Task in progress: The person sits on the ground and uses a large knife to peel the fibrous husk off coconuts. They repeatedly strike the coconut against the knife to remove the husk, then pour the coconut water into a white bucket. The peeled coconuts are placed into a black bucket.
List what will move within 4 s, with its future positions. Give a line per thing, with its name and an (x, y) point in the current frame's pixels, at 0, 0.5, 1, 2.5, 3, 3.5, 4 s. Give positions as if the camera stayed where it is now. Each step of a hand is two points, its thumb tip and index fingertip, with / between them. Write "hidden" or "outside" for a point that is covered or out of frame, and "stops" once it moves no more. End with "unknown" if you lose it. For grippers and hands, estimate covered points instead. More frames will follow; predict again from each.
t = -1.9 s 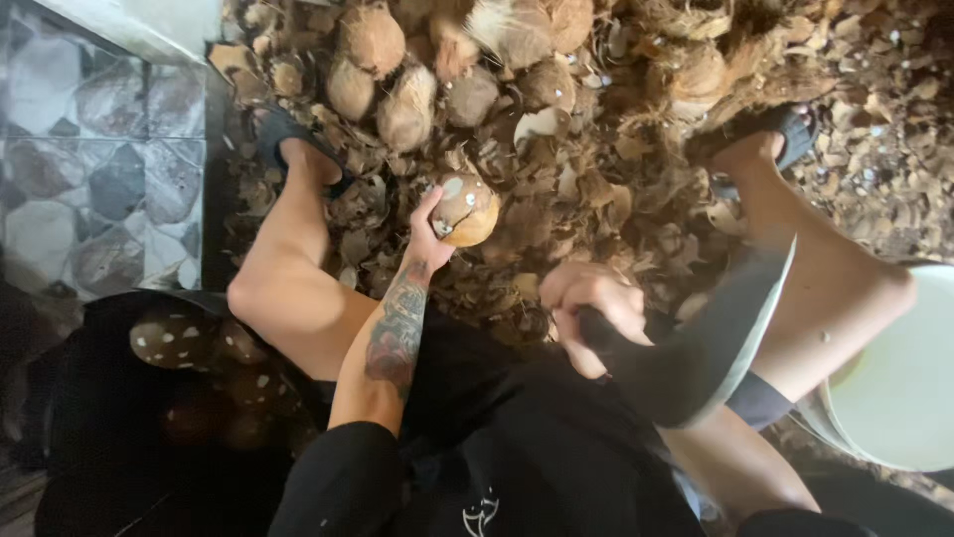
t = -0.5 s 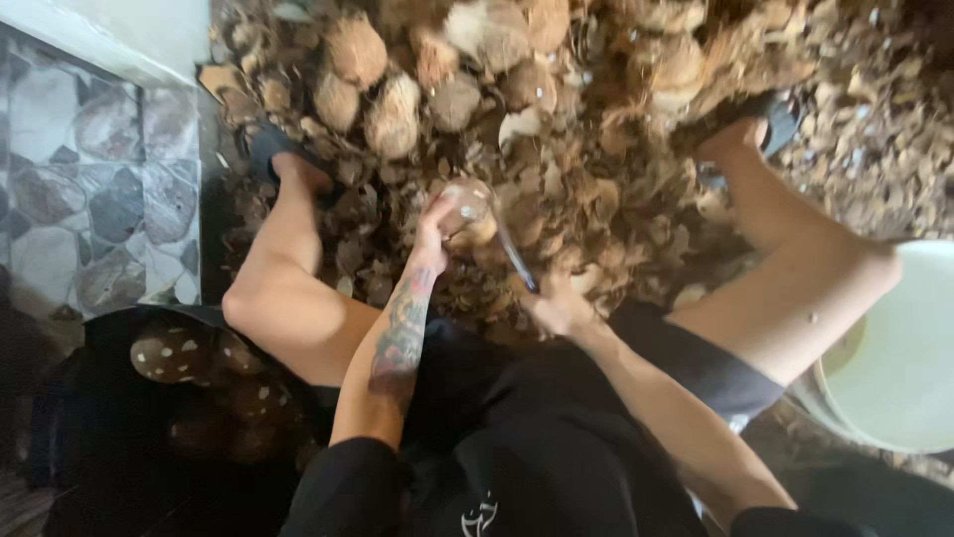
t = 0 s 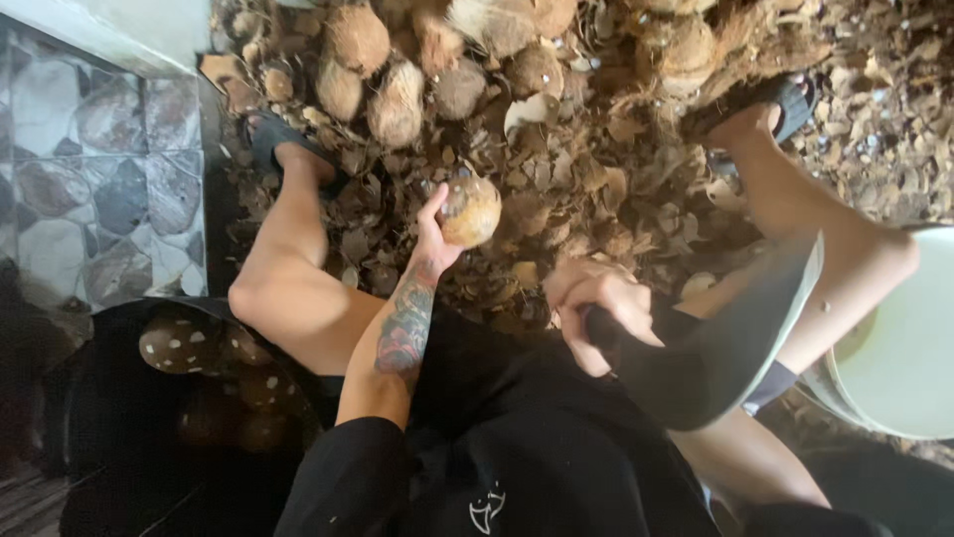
large curved knife: (708, 365) (590, 224) (535, 231) (706, 354) (570, 235) (518, 252) (563, 217)
left hand: (446, 187)/(466, 191) (442, 200)/(456, 192) (441, 192)/(478, 182) (430, 181)/(451, 176) (435, 187)/(463, 198) (445, 193)/(458, 189) (423, 193)/(455, 189)
right hand: (549, 311)/(551, 318) (544, 310)/(550, 326) (533, 299)/(546, 312) (530, 314)/(542, 326) (555, 282)/(556, 302) (542, 323)/(545, 328) (545, 282)/(544, 302)

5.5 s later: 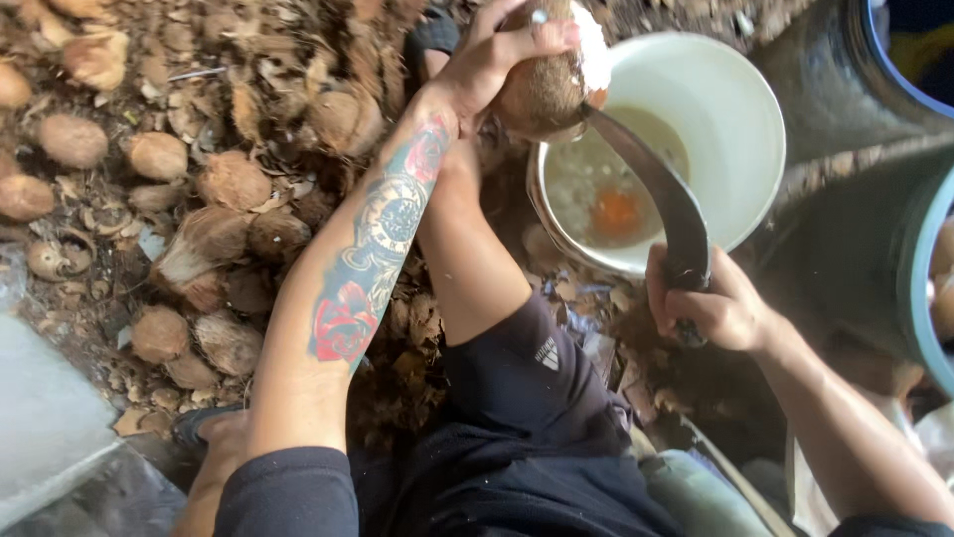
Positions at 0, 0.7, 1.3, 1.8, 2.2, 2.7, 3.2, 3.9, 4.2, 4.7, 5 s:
large curved knife: (671, 209) (694, 222) (696, 229) (689, 227) (682, 230) (683, 231) (681, 225) (689, 227) (689, 224) (686, 227) (711, 237)
shelled brown coconut with white spots: (549, 72) (653, 77) (661, 88) (670, 78) (679, 71) (690, 73) (700, 63) (743, 53) (759, 56) (760, 82) (713, 99)
left hand: (571, 43)/(580, 22) (694, 82)/(670, 30) (700, 120)/(683, 31) (714, 108)/(689, 23) (722, 108)/(701, 11) (733, 115)/(719, 9) (737, 119)/(729, 5) (772, 131)/outside (781, 133)/outside (756, 152)/(849, 32) (705, 136)/(770, 124)
right hand: (670, 320)/(664, 324) (712, 304)/(717, 309) (688, 313)/(689, 317) (697, 293)/(699, 313) (691, 293)/(692, 308) (688, 291)/(690, 307) (684, 288)/(683, 303) (682, 281)/(677, 297) (684, 285)/(678, 298) (649, 295)/(652, 298) (660, 290)/(656, 289)

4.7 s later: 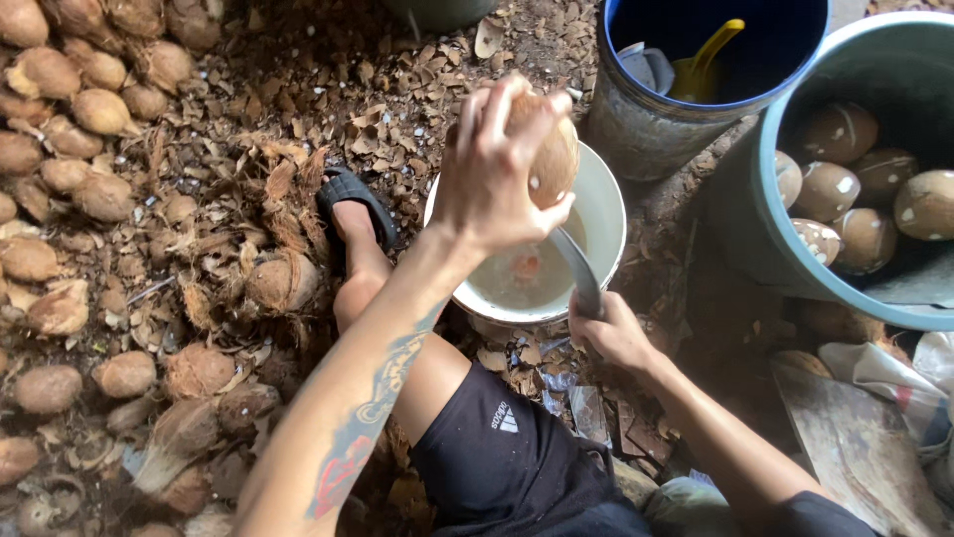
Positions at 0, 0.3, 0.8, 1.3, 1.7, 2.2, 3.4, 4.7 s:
large curved knife: (578, 265) (602, 266) (605, 273) (553, 237) (286, 402) (328, 434) hidden (383, 420)
shelled brown coconut with white spots: (537, 152) (525, 170) (477, 169) (139, 332) outside outside outside hidden
left hand: (570, 197)/(566, 105) (539, 196)/(569, 174) (509, 181)/(463, 130) (67, 361)/(154, 281) outside/(282, 535) outside outside outside
right hand: (577, 334)/(579, 336) (582, 326)/(579, 327) (584, 319)/(582, 312) (521, 295)/(519, 276) (317, 475)/(307, 450) (366, 459)/(343, 441) outside outside

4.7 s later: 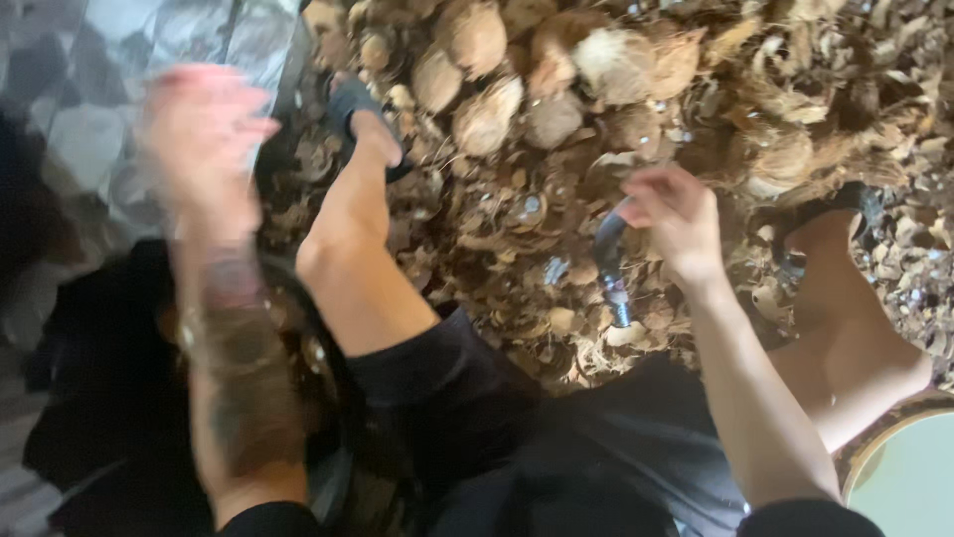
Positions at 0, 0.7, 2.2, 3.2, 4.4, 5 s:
coconut with pale fibrous husk: (614, 66) (608, 58) (640, 227) (639, 217) (636, 213) (645, 205)
left hand: (241, 125)/(222, 95) (515, 107)/(524, 111) (628, 272)/(626, 195) (670, 251)/(640, 193) (656, 247)/(645, 181) (654, 235)/(635, 170)
right hand: (633, 191)/(625, 188) (583, 64)/(594, 38) (718, 217)/(716, 227) (676, 202)/(685, 210) (672, 192)/(678, 202) (716, 179)/(724, 194)

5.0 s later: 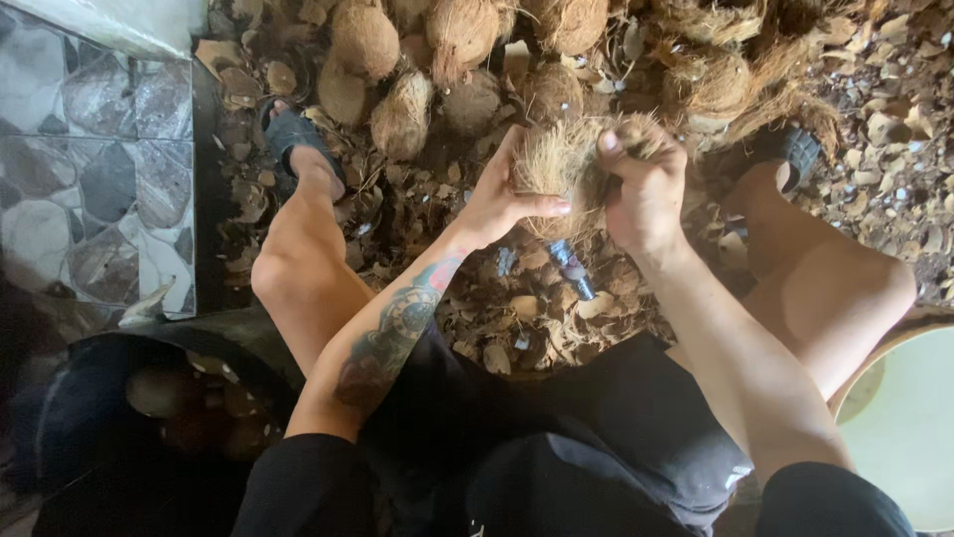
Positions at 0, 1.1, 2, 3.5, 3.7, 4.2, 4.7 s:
coconut with pale fibrous husk: (556, 179) (565, 187) (569, 213) (577, 199) (573, 196) (493, 169) (539, 179)
tuft of husk fibers: (632, 137) (637, 143) (638, 136) (660, 137) (656, 137) (617, 158) (651, 136)
left hand: (558, 215)/(534, 146) (572, 243)/(557, 156) (563, 260)/(557, 168) (566, 245)/(556, 164) (565, 243)/(543, 161) (504, 224)/(487, 165) (541, 215)/(515, 141)
right hand: (608, 141)/(618, 157) (623, 148)/(609, 139) (621, 148)/(617, 140) (652, 163)/(652, 147) (653, 162)/(655, 150) (595, 180)/(601, 152) (624, 157)/(632, 160)

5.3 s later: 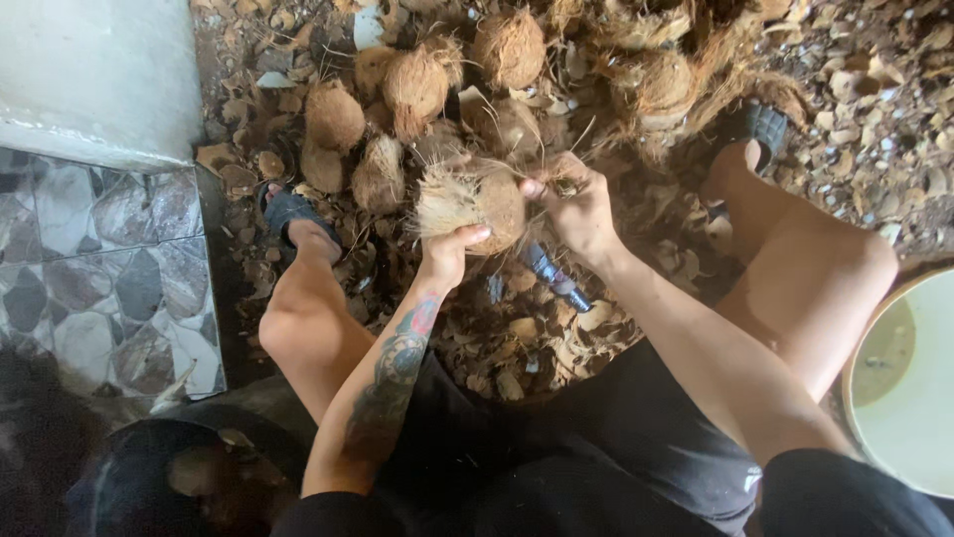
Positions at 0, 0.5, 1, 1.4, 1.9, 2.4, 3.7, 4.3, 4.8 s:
coconut with pale fibrous husk: (474, 207) (495, 208) (502, 217) (501, 229) (533, 235) (517, 267) (515, 246) (520, 253) (509, 249)
tuft of husk fibers: (566, 173) (578, 163) (557, 142) (559, 171) (625, 129) (815, 39) hidden hidden hidden
tuft of husk fibers: hidden hidden hidden hidden hidden hidden (529, 227) (524, 206) (595, 148)
left hand: (491, 240)/(475, 199) (511, 240)/(475, 167) (452, 252)/(480, 229) (478, 243)/(500, 196) (529, 299)/(533, 185) (504, 323)/(520, 215) (535, 294)/(522, 215) (522, 299)/(507, 217) (510, 306)/(507, 208)
right hand: (511, 210)/(527, 192) (551, 182)/(544, 185) (528, 162)/(529, 170) (542, 180)/(542, 200) (628, 132)/(623, 163) (800, 62)/(785, 73) (533, 245)/(526, 233) (522, 237)/(529, 219) (572, 188)/(570, 181)

